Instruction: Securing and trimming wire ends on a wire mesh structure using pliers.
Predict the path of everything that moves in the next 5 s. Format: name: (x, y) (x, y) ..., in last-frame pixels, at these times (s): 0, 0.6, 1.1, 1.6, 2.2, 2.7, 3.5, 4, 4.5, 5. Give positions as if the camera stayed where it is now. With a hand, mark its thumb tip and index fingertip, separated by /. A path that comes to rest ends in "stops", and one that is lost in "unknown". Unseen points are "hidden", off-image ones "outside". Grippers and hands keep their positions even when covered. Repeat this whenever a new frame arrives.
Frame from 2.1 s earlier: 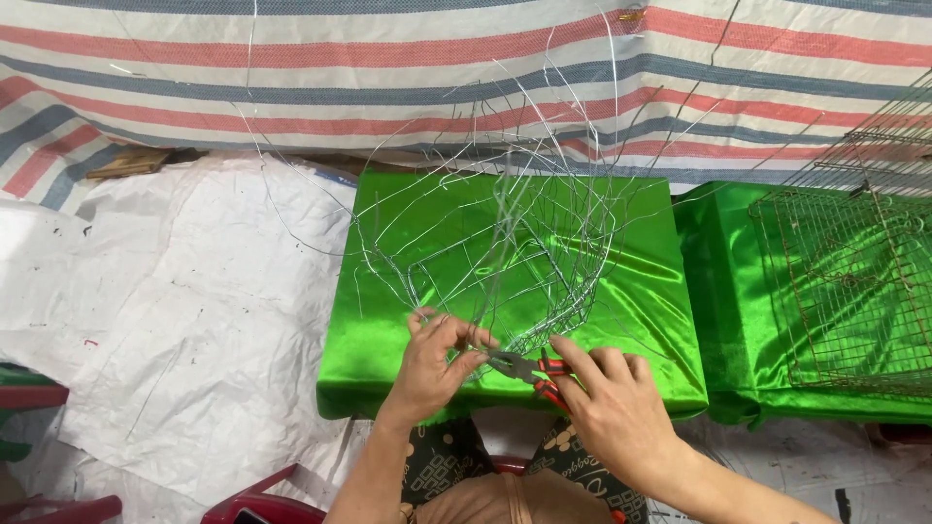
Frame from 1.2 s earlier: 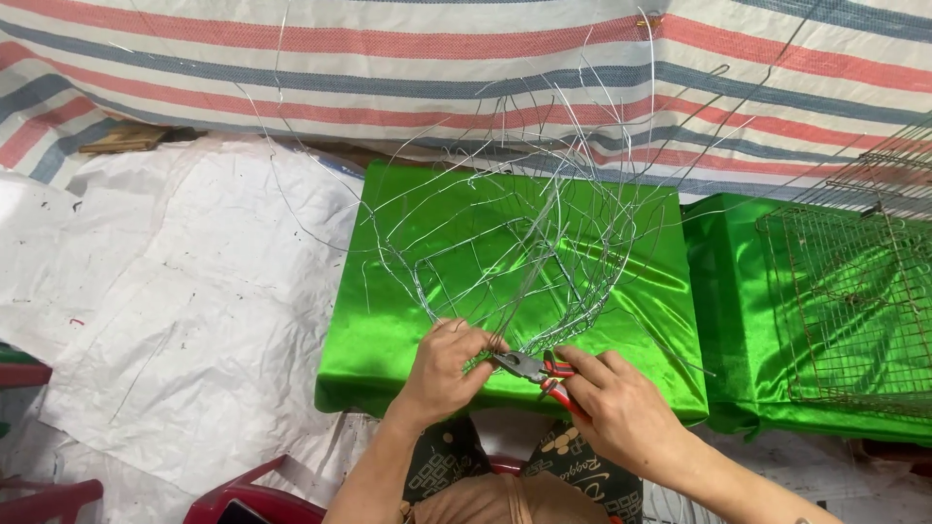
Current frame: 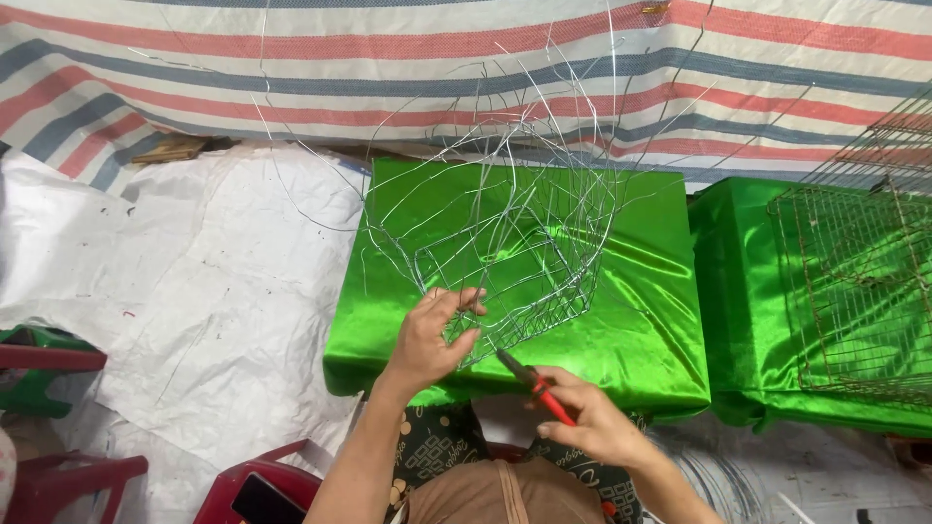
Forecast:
red-handled pliers: (536, 384) (560, 365) (627, 307) (613, 311) stops
unfinished silver wire mesh frame: (507, 269) (500, 262) (502, 245) (490, 250) (473, 271) (488, 265) (497, 259) (495, 261) (483, 255) (494, 254)
left hand: (478, 331)/(480, 293) (466, 330)/(471, 296) (451, 316)/(427, 303) (447, 320)/(397, 303) (424, 365)/(407, 339) (430, 353)/(424, 335) (460, 354)/(463, 338) (447, 337)/(442, 320) (474, 309)/(469, 296) (461, 300)/(459, 282)
right hand: (540, 431)/(533, 418) (547, 398)/(541, 380) (616, 334)/(631, 323) (605, 340)/(619, 317) (559, 367)/(556, 359) (554, 365)/(551, 360) (503, 383)/(502, 351) (507, 369)/(504, 353) (534, 369)/(540, 344) (507, 336)/(515, 340)

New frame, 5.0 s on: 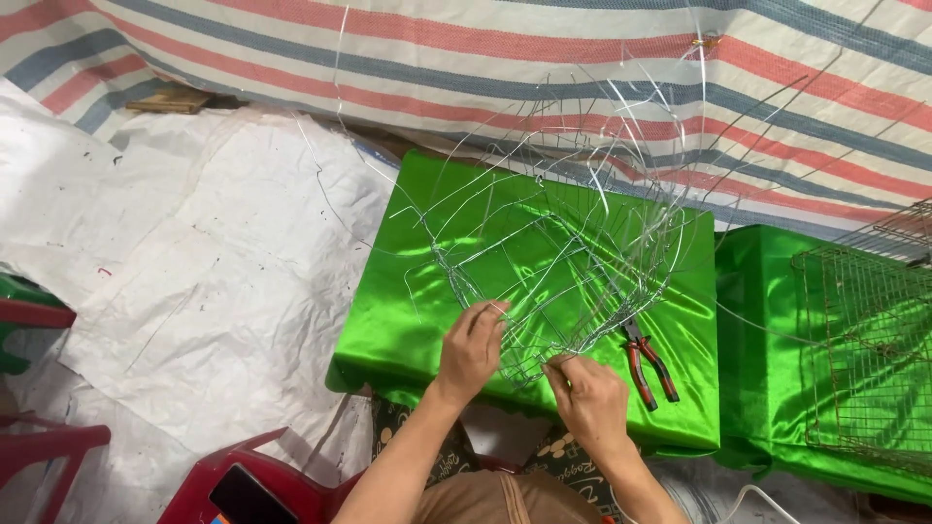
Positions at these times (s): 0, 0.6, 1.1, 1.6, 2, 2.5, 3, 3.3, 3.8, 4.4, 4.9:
unfinished silver wire mesh frame: (542, 279) (546, 276) (548, 283) (554, 287) (553, 285) (555, 281) (560, 279) (561, 275) (559, 274) (552, 277) (550, 275)
left hand: (502, 323)/(504, 305) (515, 325)/(506, 302) (536, 343)/(529, 327) (537, 342)/(534, 315) (512, 317)/(528, 311) (568, 353)/(566, 328) (551, 335)/(544, 328) (543, 342)/(548, 319) (529, 329)/(537, 315) (553, 351)/(543, 327) (551, 339)/(548, 332)
right hand: (544, 366)/(551, 371) (544, 372)/(550, 373) (578, 373)/(596, 349) (565, 358)/(569, 355) (558, 354)/(574, 359) (560, 354)/(573, 363) (556, 351)/(571, 359) (558, 351)/(564, 353) (558, 350)/(566, 357) (555, 351)/(554, 338) (556, 349)/(552, 340)

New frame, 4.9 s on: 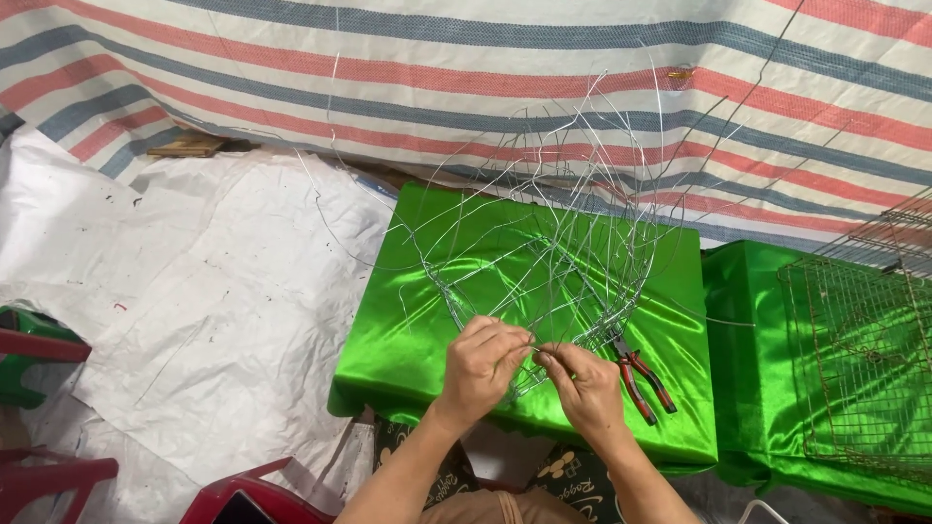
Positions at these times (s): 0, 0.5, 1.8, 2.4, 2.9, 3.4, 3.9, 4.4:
unfinished silver wire mesh frame: (532, 288) (537, 287) (535, 283) (538, 283) (537, 286) (538, 288) (544, 264) (571, 281)
left hand: (533, 346)/(531, 341) (531, 338)/(529, 321) (513, 329)/(518, 320) (517, 331)/(522, 328) (517, 331)/(520, 324) (517, 333)/(524, 322) (557, 292)/(568, 271) (540, 336)/(549, 326)
right hand: (542, 359)/(539, 351) (539, 361)/(538, 356) (523, 340)/(526, 320) (540, 340)/(538, 346) (536, 336)/(537, 344) (537, 337)/(539, 345) (581, 290)/(577, 294) (600, 328)/(596, 335)

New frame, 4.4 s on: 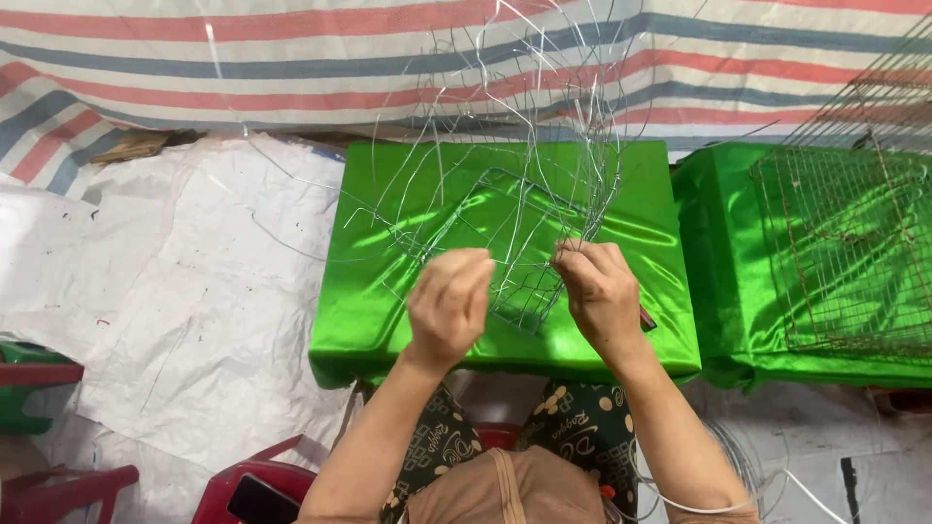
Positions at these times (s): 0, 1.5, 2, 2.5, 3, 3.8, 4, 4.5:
unfinished silver wire mesh frame: (517, 211) (507, 222) (498, 222) (491, 221) (486, 222) (496, 223) stops
left hand: (490, 274)/(496, 262) (542, 288)/(535, 265) (538, 276)/(525, 268) (536, 279)/(530, 271) (532, 272)/(521, 279) (536, 281)/(532, 265) (517, 268)/(534, 257) (510, 283)/(515, 272)
right hand: (557, 257)/(554, 264) (551, 314)/(570, 277) (548, 300)/(550, 276) (551, 292)/(551, 263) (544, 313)/(547, 332) (540, 304)/(547, 328) (544, 299)/(550, 320) (534, 299)/(539, 315)

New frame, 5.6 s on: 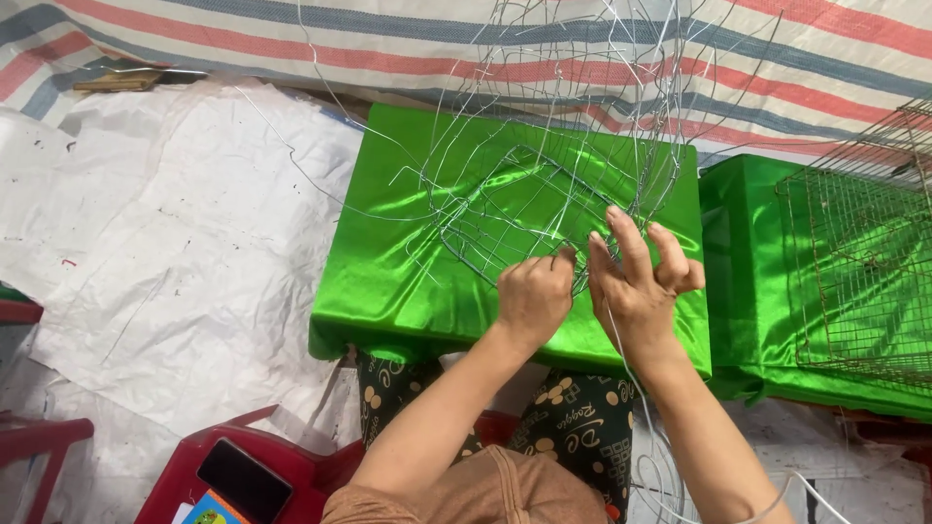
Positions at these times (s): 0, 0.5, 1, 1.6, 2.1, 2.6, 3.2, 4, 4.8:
left hand: (562, 266)/(565, 272) (556, 260)/(551, 258) (585, 270)/(568, 239) (551, 255)/(555, 247) (554, 250)/(543, 244) (539, 251)/(540, 245) (550, 250)/(544, 248) (560, 257)/(536, 253) (557, 249)/(567, 226)
right hand: (597, 245)/(592, 246) (584, 254)/(581, 241) (593, 281)/(595, 274) (590, 270)/(584, 264) (580, 268)/(573, 254) (568, 254)/(564, 241) (568, 240)/(565, 237) (576, 240)/(560, 237) (625, 283)/(628, 261)

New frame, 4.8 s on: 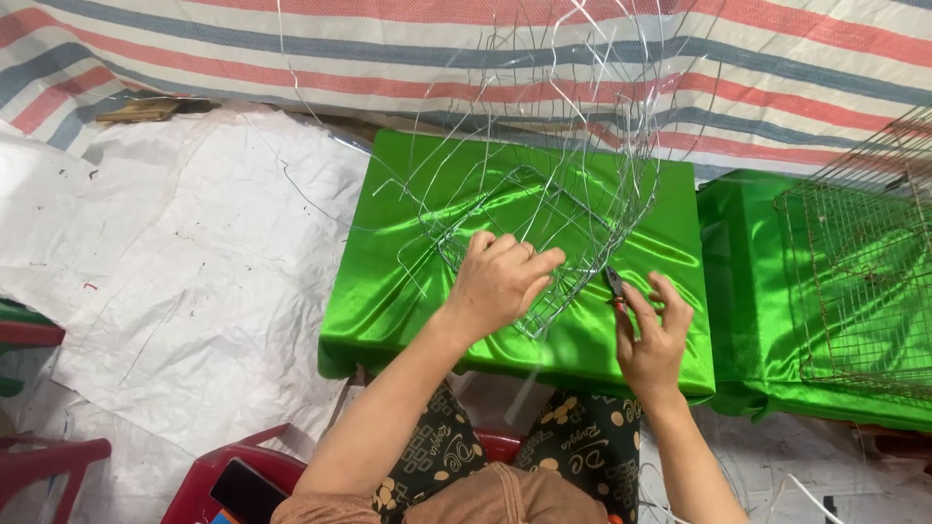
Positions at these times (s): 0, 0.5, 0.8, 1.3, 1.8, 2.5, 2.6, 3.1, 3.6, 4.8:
red-handled pliers: (622, 300) (625, 304) (627, 303) (661, 338) (596, 363) (586, 331) (586, 332) (585, 334) (585, 334) (574, 321)
left hand: (555, 274)/(564, 252) (552, 281)/(544, 263) (547, 294)/(538, 285) (567, 288)/(541, 263) (555, 284)/(543, 275) (549, 286)/(542, 276) (548, 284)/(543, 265) (545, 305)/(535, 300) (532, 295)/(529, 324) (532, 290)/(534, 276)
right hand: (624, 304)/(626, 283) (618, 340)/(632, 336) (621, 338)/(637, 330) (679, 359)/(662, 361) (612, 414)/(618, 411) (605, 377)/(601, 375) (601, 371)/(603, 373) (603, 374)/(596, 370) (603, 371)/(605, 374) (604, 359)/(607, 372)

